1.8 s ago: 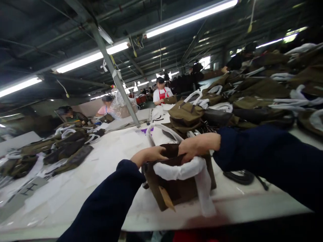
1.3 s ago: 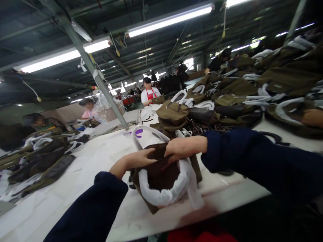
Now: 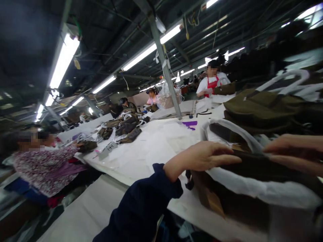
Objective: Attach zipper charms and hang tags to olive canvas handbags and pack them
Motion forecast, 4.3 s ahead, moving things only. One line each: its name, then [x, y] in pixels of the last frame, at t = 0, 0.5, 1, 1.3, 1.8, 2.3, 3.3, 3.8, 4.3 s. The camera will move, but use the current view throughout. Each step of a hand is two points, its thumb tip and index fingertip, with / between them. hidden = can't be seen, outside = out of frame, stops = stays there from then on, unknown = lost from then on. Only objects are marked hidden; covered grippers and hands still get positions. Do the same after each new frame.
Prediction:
olive canvas handbag with white-wrapped handles: [252, 192] [241, 184] [251, 181] [246, 179] [251, 181] [237, 167] stops
beige stuffing paper: [86, 212] [86, 212] [86, 212] [86, 212] [86, 212] [86, 212] [86, 212] [86, 212] outside
left hand: [249, 164]/[242, 162] [247, 206]/[247, 187] [247, 198]/[248, 192] [256, 194]/[253, 180] [236, 165]/[238, 155] [224, 146]/[227, 146] [187, 140]/[187, 137] unknown

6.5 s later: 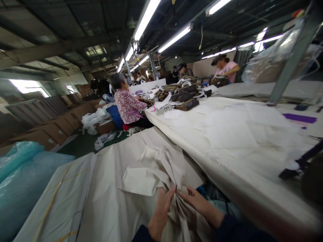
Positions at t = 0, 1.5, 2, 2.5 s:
beige stuffing paper: [164, 185] hidden [223, 165] [205, 171]
left hand: [174, 184]/[173, 181] [190, 173]/[183, 167] [183, 170]/[180, 167] [192, 200]/[191, 197]

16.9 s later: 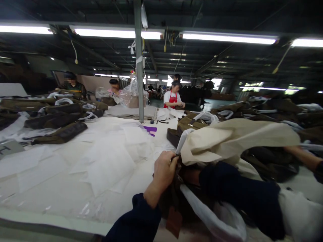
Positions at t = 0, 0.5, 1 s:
olive canvas handbag with white-wrapped handles: [194, 202] [188, 206] [184, 197]
left hand: [175, 156]/[176, 161] [156, 184]/[154, 175] [157, 179]/[157, 169]

